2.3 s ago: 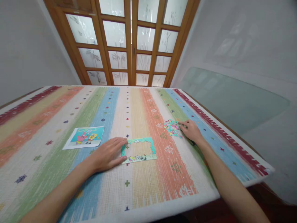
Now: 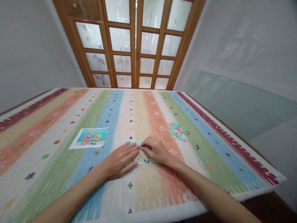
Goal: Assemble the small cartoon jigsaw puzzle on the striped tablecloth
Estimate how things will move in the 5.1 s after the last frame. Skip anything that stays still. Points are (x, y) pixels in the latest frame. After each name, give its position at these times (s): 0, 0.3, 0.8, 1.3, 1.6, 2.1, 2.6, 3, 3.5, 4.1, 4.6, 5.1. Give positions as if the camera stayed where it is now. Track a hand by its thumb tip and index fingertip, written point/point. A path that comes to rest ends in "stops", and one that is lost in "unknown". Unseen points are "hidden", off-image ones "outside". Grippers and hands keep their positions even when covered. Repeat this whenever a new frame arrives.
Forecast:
left hand: (137, 164)/(142, 153) (136, 165)/(141, 153) (136, 164)/(141, 152) (136, 164)/(141, 152) (136, 164)/(142, 152) (137, 166)/(141, 152) (137, 167)/(141, 152) (136, 165)/(141, 149) (132, 154)/(136, 139) (132, 155)/(137, 143) stops
right hand: (141, 148)/(142, 149) (142, 148)/(143, 150) (142, 148)/(143, 149) (142, 149)/(143, 149) (141, 148)/(142, 149) (142, 148)/(141, 148) (143, 149)/(141, 148) (163, 129)/(161, 129) (183, 134)/(182, 134) (181, 136)/(184, 138) stops

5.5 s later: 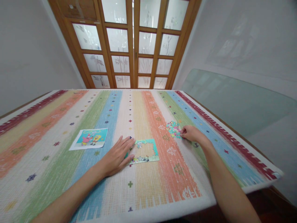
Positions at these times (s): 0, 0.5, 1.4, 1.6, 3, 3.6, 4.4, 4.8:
small turquoise and white puzzle piece: hidden (180, 134) (180, 133) (180, 134) (141, 146) stops
left hand: (132, 156)/(137, 142) (133, 157)/(137, 142) (133, 158)/(137, 143) (132, 157)/(137, 143) (135, 162)/(140, 148) (136, 163)/(140, 150) (136, 164)/(140, 150) (136, 165)/(139, 151)
right hand: (181, 136)/(182, 137) (182, 136)/(182, 137) (182, 136)/(181, 136) (183, 136)/(181, 136) (145, 148)/(142, 148) stops

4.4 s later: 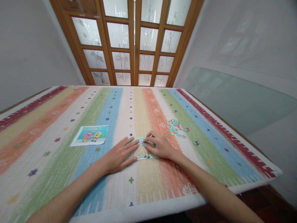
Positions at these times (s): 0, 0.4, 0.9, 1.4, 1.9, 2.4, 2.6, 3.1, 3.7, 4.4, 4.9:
right hand: (146, 145)/(144, 144) (145, 145)/(144, 143) (145, 146)/(143, 143) (145, 146)/(143, 143) (145, 146)/(143, 145) (146, 146)/(142, 143) (146, 146)/(143, 146) (147, 146)/(143, 145) (177, 122)/(173, 121) (177, 124)/(176, 123) (180, 125)/(178, 124)

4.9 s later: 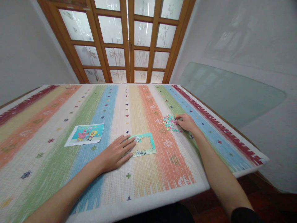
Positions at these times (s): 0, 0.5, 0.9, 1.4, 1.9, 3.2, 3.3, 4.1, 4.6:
left hand: (131, 155)/(137, 144) (132, 155)/(138, 144) (128, 149)/(133, 145) (123, 146)/(135, 140) (128, 149)/(137, 140) (130, 152)/(137, 143) stops

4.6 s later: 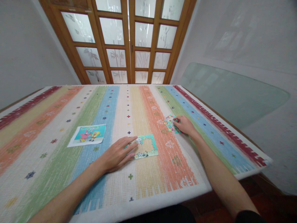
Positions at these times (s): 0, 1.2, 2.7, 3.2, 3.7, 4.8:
small white and blue patterned puzzle piece: (173, 121) (145, 140) (139, 150) stops
left hand: (133, 154)/(139, 145) (134, 154)/(133, 157) (136, 158)/(138, 156) (137, 159)/(138, 156) stops
right hand: (174, 122)/(173, 121) (144, 142)/(146, 142) (140, 150)/(138, 152) (152, 132)/(150, 134) (185, 114)/(184, 115) (178, 123)/(178, 125)

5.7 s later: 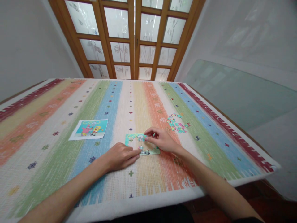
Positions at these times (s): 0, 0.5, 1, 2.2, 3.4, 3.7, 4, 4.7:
small pink and turquoise puzzle piece: (145, 136) (138, 142) (138, 142) (141, 144) stops
left hand: (138, 156)/(140, 153) (139, 156)/(140, 154) (138, 156)/(140, 153) (139, 155)/(142, 149) (137, 156)/(143, 146) stops
right hand: (145, 139)/(144, 137) (140, 144)/(138, 143) (139, 143)/(136, 143) (144, 144)/(142, 145) (181, 117)/(178, 117) (184, 120)/(182, 119) (184, 120)/(181, 120) (191, 122)/(187, 123)

